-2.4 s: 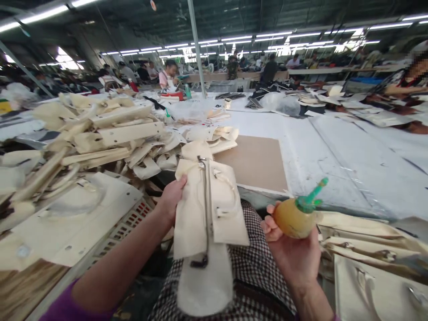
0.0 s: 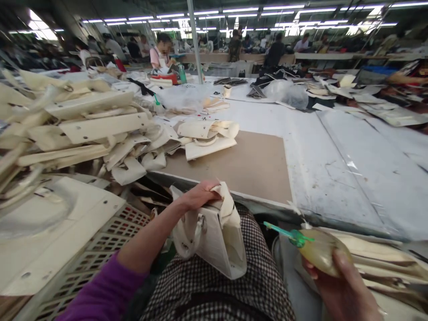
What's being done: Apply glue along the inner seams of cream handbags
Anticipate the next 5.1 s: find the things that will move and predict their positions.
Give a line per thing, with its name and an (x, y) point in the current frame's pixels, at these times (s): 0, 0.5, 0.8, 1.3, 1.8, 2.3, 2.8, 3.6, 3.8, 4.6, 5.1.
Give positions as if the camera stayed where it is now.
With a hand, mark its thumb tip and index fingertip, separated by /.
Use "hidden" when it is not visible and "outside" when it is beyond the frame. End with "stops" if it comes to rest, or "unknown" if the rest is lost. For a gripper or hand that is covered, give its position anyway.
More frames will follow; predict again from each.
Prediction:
glue squeeze bottle with green nozzle: (322, 251) (296, 252) (287, 243) (285, 259) (286, 248) (287, 256) (291, 252) (309, 276) (299, 272) (285, 269) (288, 272)
cream handbag: (213, 232) (217, 235) (216, 235) (217, 235) (218, 235) (218, 234) (218, 234) (202, 231) (202, 230) (197, 237) (195, 239)
left hand: (222, 199)/(223, 200) (236, 203)/(234, 202) (237, 204)/(234, 203) (237, 204)/(235, 204) (238, 205)/(238, 204) (239, 206)/(239, 205) (239, 205)/(239, 205) (221, 218)/(226, 224) (221, 223)/(225, 233) (216, 235)/(224, 237) (214, 241)/(222, 242)
right hand: (333, 248)/(317, 233) (296, 254)/(300, 237) (286, 247)/(292, 230) (285, 265)/(284, 242) (286, 257)/(289, 236) (286, 261)/(289, 240) (288, 256)/(294, 239) (311, 274)/(310, 261) (300, 275)/(305, 257) (284, 264)/(286, 255) (286, 272)/(290, 259)

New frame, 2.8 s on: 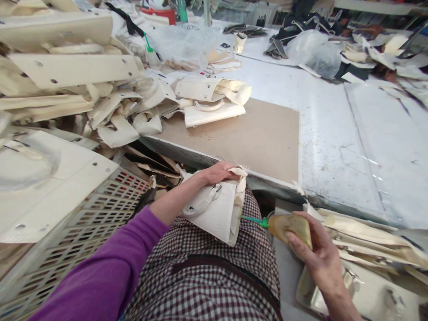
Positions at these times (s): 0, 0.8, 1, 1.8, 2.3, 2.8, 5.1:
glue squeeze bottle with green nozzle: (289, 229) (302, 250) (292, 245) (279, 242) (281, 244) (279, 245) (299, 263)
cream handbag: (215, 205) (200, 203) (199, 202) (194, 209) (192, 211) (189, 214) hidden
left hand: (241, 180)/(240, 180) (222, 191)/(225, 198) (221, 197)/(224, 207) (215, 208)/(222, 211) (213, 214)/(220, 216) (208, 220)/(217, 220) unknown
right hand: (286, 233)/(293, 217) (306, 249)/(304, 237) (294, 249)/(299, 233) (280, 238)/(281, 229) (279, 244)/(284, 233) (280, 241)/(282, 234) (318, 260)/(289, 251)

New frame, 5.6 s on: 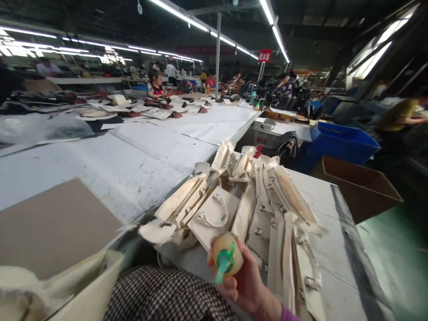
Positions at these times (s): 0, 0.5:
glue squeeze bottle with green nozzle: (227, 255) (384, 278)
right hand: (238, 237)/(214, 248) (403, 276)/(353, 248)

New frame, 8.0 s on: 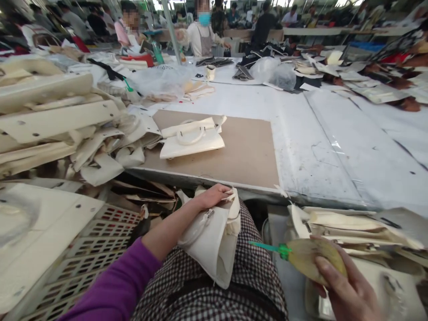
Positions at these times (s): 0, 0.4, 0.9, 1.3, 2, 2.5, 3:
glue squeeze bottle with green nozzle: (313, 259) (293, 253) (287, 249) (282, 265) (287, 273) (289, 251) (284, 264)
right hand: (319, 258)/(314, 241) (294, 253)/(299, 239) (285, 253)/(292, 234) (280, 263)/(283, 248) (283, 273)/(285, 256) (287, 248)/(293, 236) (283, 262)/(286, 246)

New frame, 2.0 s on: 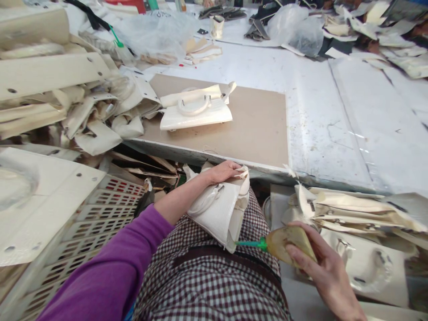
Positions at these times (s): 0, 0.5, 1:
glue squeeze bottle with green nozzle: (289, 245) (293, 226) (286, 237)
right hand: (286, 245)/(288, 230) (291, 224)/(297, 213) (287, 235)/(289, 222)

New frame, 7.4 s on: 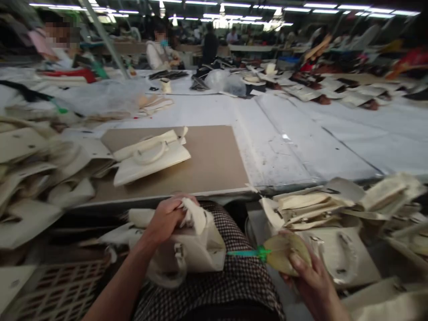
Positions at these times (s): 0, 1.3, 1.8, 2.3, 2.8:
glue squeeze bottle with green nozzle: (286, 253) (263, 260) (262, 253) (264, 264) (264, 261)
cream handbag: (184, 241) (177, 251) (168, 258) (164, 263) (161, 263)
left hand: (198, 200)/(199, 203) (192, 215)/(200, 218) (188, 235)/(198, 241) (192, 243)/(198, 250) (194, 254)/(197, 256)
right hand: (289, 251)/(282, 235) (260, 252)/(261, 245) (258, 250)/(263, 242) (261, 256)/(263, 250) (261, 259)/(265, 248)

